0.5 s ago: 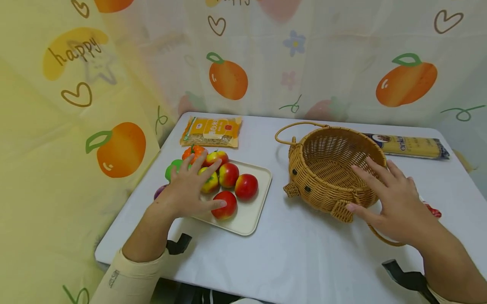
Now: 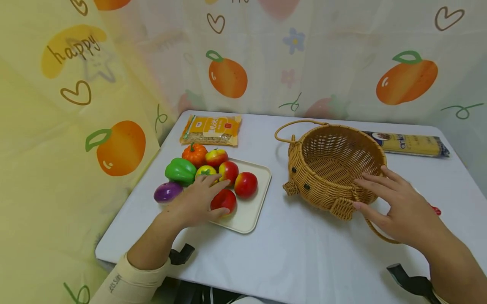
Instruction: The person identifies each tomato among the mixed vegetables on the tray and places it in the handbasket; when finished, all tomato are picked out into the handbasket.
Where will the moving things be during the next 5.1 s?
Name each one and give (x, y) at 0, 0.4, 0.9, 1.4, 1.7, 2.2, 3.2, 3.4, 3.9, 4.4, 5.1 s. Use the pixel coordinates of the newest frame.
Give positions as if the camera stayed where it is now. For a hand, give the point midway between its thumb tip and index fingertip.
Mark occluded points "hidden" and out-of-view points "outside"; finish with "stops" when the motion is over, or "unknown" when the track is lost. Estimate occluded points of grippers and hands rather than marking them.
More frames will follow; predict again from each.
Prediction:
red-yellow tomato: (224, 203) (225, 204) (224, 204) (229, 191) (245, 172) (284, 148) (328, 162) (329, 163) (323, 172) (318, 169) (318, 169)
left hand: (225, 197) (228, 204) (225, 206) (230, 194) (245, 174) (284, 151) (329, 164) (329, 164) (329, 164) (314, 164) (271, 172)

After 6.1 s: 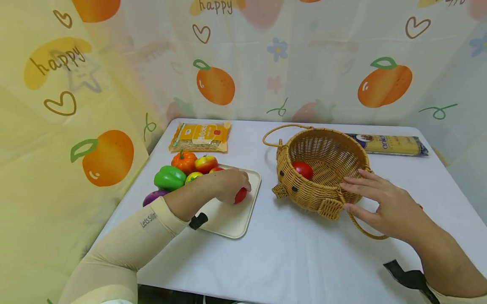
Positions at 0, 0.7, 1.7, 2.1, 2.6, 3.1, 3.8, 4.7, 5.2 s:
red-yellow tomato: (238, 193) (247, 185) (301, 155) (318, 166) (331, 174) (349, 186) stops
red-yellow tomato: (216, 171) (216, 171) (216, 171) (216, 171) (216, 171) (216, 171) (216, 171) (221, 182) (221, 181)
left hand: (238, 198) (247, 187) (298, 159) (314, 166) (318, 168) (315, 164) (265, 159) (222, 184) (222, 183)

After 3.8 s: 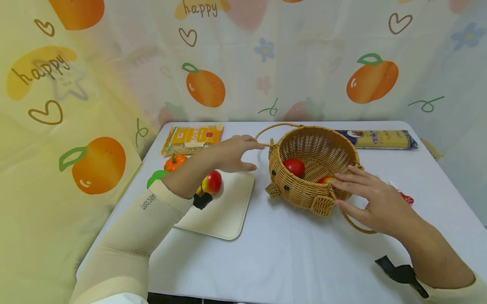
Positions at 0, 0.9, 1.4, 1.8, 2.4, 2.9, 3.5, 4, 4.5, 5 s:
red-yellow tomato: (212, 182) (210, 184) (211, 183) (221, 172) (254, 150) (291, 146) (303, 165) (305, 180) hidden hidden
left hand: (256, 159) (215, 186) (215, 185) (223, 175) (255, 154) (291, 149) (305, 167) (307, 166) (283, 158) (240, 158)

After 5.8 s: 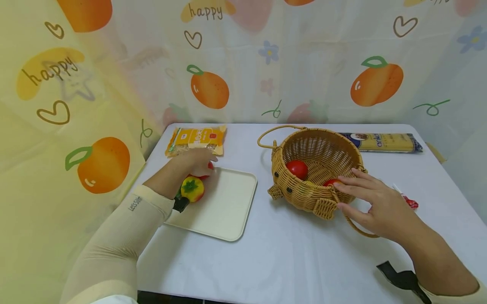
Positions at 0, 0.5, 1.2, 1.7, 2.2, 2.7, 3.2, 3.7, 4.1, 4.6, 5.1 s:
red-yellow tomato: (203, 170) (203, 169) (204, 169) (214, 166) (227, 157) (246, 149) (273, 146) (300, 151) (308, 165) (303, 170) (296, 171)
left hand: (211, 168) (207, 169) (208, 170) (216, 167) (229, 157) (248, 148) (274, 145) (300, 151) (309, 164) (307, 166) (296, 165)

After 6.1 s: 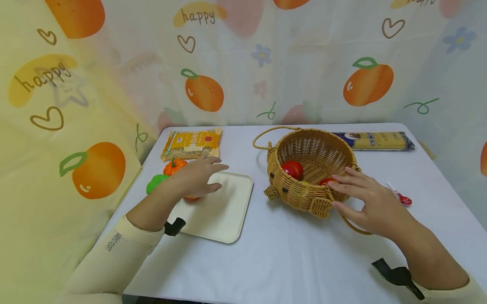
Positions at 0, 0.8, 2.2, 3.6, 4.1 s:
red-yellow tomato: (193, 195) (192, 190) (226, 172) (315, 162) (326, 170)
left hand: (221, 177) (198, 189) (226, 172) (307, 162) (319, 169)

